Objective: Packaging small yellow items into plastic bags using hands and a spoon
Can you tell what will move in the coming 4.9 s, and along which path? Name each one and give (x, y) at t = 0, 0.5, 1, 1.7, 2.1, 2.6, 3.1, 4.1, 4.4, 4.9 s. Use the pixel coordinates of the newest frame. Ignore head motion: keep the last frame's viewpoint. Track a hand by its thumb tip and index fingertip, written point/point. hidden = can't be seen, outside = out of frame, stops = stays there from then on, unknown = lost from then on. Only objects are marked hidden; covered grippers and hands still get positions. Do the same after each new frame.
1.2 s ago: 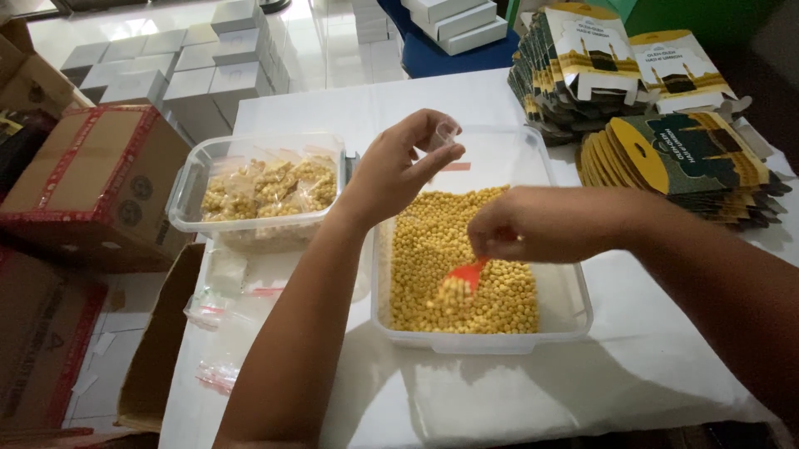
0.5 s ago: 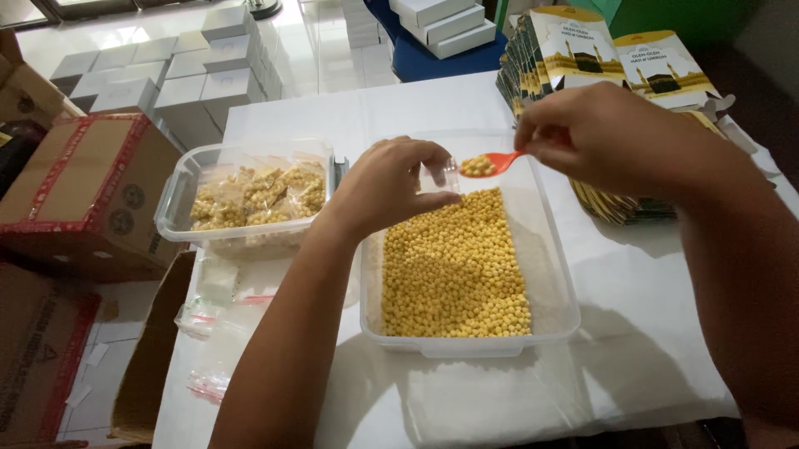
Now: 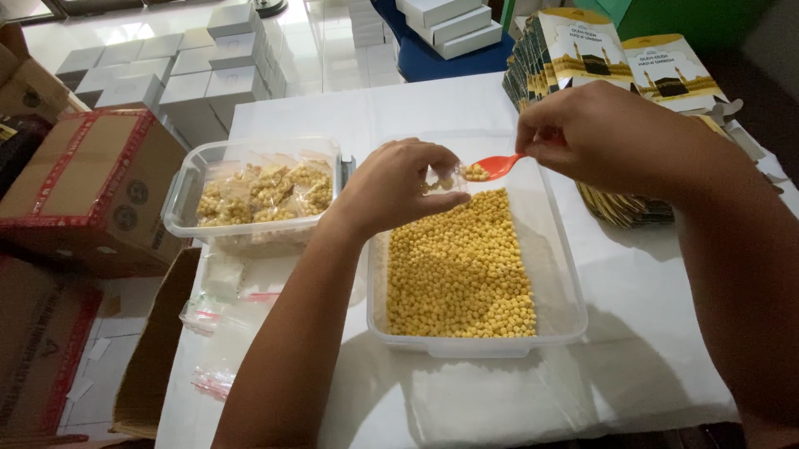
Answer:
orange plastic spoon: (508, 162) (509, 156) (464, 293) (517, 197) (516, 149) (505, 152) (501, 198) (460, 257) stops
small clear plastic bag: (443, 180) (445, 182) (449, 165) (442, 171) (440, 177) (441, 176) (440, 168) (448, 156) (451, 155) (457, 162)
left hand: (467, 202)/(454, 174) (468, 202)/(454, 182) (463, 166)/(455, 151) (464, 180)/(457, 168) (468, 195)/(459, 175) (466, 195)/(456, 169) (465, 171)/(444, 167) (435, 133)/(436, 134) (433, 129)/(433, 131) (445, 139)/(442, 141)
right hand: (531, 154)/(528, 160) (535, 145)/(544, 160) (481, 272)/(487, 280) (537, 193)/(538, 201) (539, 143)/(546, 147) (526, 141)/(541, 156) (519, 191)/(521, 201) (456, 128)/(459, 132) (460, 126)/(464, 127) (454, 136)/(457, 140)

